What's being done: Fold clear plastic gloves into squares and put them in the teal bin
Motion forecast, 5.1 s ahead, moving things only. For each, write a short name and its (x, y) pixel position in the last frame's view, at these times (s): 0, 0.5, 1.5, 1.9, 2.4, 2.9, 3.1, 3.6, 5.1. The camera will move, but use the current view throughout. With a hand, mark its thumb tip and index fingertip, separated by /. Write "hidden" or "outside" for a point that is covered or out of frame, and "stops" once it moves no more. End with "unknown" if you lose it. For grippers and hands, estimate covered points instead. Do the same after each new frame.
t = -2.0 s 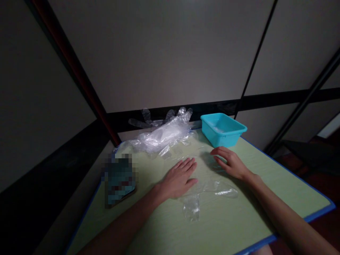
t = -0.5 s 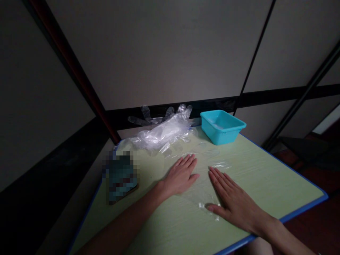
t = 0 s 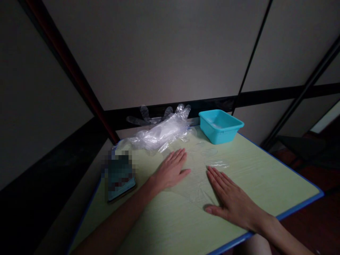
clear plastic glove: (201, 179) (202, 179) (204, 186) stops
left hand: (193, 172)/(190, 155) (200, 186)/(198, 166) (200, 194)/(192, 166) (196, 181)/(191, 162) (191, 183)/(187, 163) (194, 179)/(197, 178) (201, 187)/(201, 187) (201, 187)/(200, 186) (194, 179)/(198, 178)
right hand: (209, 210)/(206, 172) (209, 210)/(206, 173) (232, 200)/(222, 168) (202, 162)/(198, 150) (203, 163)/(199, 150) (214, 170)/(208, 168) (232, 214)/(226, 211) (240, 223)/(233, 228) (239, 217)/(221, 210)

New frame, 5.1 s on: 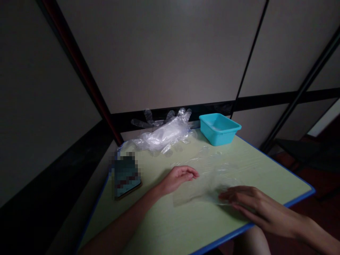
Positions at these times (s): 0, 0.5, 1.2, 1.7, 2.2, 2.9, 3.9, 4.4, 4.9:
left hand: (196, 176)/(199, 176) (192, 174)/(206, 181) (177, 159)/(191, 164) (177, 163)/(176, 154) (192, 187)/(193, 168) (212, 171)/(203, 155) (185, 168)/(179, 154) (187, 171)/(183, 157) (182, 170)/(180, 157)
right hand: (236, 210)/(221, 204) (238, 198)/(231, 202) (214, 144)/(215, 144) (213, 145)/(212, 144) (219, 143)/(215, 142) (204, 164)/(199, 152) (205, 156)/(201, 147) (199, 163)/(195, 150) (202, 157)/(199, 148)

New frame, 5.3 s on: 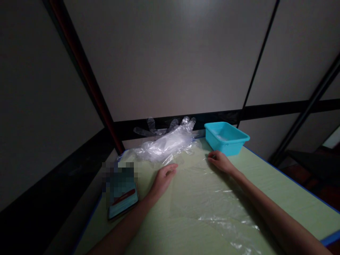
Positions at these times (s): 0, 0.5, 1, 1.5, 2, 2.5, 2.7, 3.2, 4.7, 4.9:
clear plastic glove: (212, 199) (212, 201) (213, 202) (214, 204) (213, 205) (214, 205) (217, 204) (218, 204) (217, 201) (217, 201)
left hand: (175, 170)/(179, 166) (176, 170)/(179, 168) (179, 176)/(182, 166) (181, 175)/(184, 172) (182, 174)/(185, 178) (192, 181)/(197, 173) (212, 192)/(212, 177) (219, 195)/(215, 175) (183, 190)/(183, 172) (183, 191)/(182, 172)
right hand: (209, 159)/(208, 160) (206, 158)/(208, 160) (208, 159)/(207, 156) (214, 173)/(208, 169) (213, 178)/(210, 178) (212, 179)/(214, 179) (213, 176)/(215, 178) (213, 177)/(215, 181) (223, 168)/(226, 175) (221, 165)/(226, 173)

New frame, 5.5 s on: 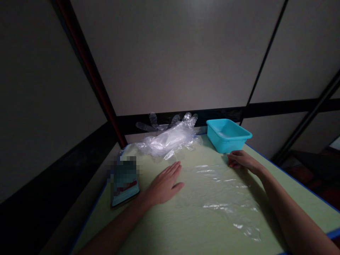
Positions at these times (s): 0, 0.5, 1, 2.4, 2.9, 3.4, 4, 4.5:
clear plastic glove: (216, 195) (215, 194) (218, 196) (216, 190) (217, 186) (217, 184) (216, 184) (216, 186)
left hand: (183, 185)/(183, 167) (182, 181)/(183, 165) (201, 188)/(204, 182) (203, 194)/(206, 191) (204, 197)/(207, 193) (212, 220)/(223, 213) (215, 228)/(226, 217) (210, 220)/(218, 220)
right hand: (224, 155)/(229, 160) (226, 154)/(231, 159) (260, 224)/(261, 233) unknown

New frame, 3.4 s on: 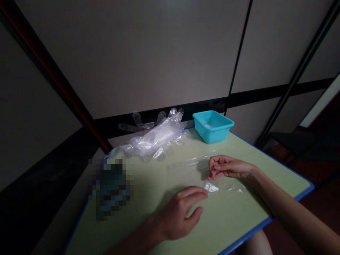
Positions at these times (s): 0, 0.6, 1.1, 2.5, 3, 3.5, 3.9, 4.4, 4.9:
clear plastic glove: (205, 174) (203, 174) (204, 176) (199, 191) (203, 200) (203, 203) stops
left hand: (201, 208)/(210, 200) (205, 215)/(215, 203) (200, 208)/(208, 207) (209, 239)/(215, 224) (195, 199)/(202, 190) (176, 176)/(180, 166) (177, 177)/(183, 171) (180, 179)/(184, 169) (182, 176)/(182, 164)
right hand: (215, 169)/(212, 170) (217, 173)/(210, 175) (216, 159)/(214, 161) (202, 169)/(194, 168) (208, 162)/(199, 160) (212, 153)/(207, 151) (210, 157)/(205, 151) (209, 159)/(204, 152) (209, 160)/(203, 153)

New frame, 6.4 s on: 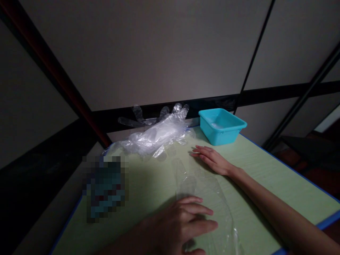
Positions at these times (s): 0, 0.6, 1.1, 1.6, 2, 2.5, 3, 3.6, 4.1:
left hand: outside/(218, 229) outside/(218, 233) outside/(219, 234) outside/(218, 234) outside/(218, 233) outside/(218, 234) outside/(219, 234) outside/(224, 237) outside
right hand: (200, 157)/(191, 155) (198, 159)/(189, 155) (198, 160)/(189, 152) (199, 160)/(189, 152) (201, 155)/(193, 145) (198, 160)/(190, 152) (199, 159)/(189, 155) stops

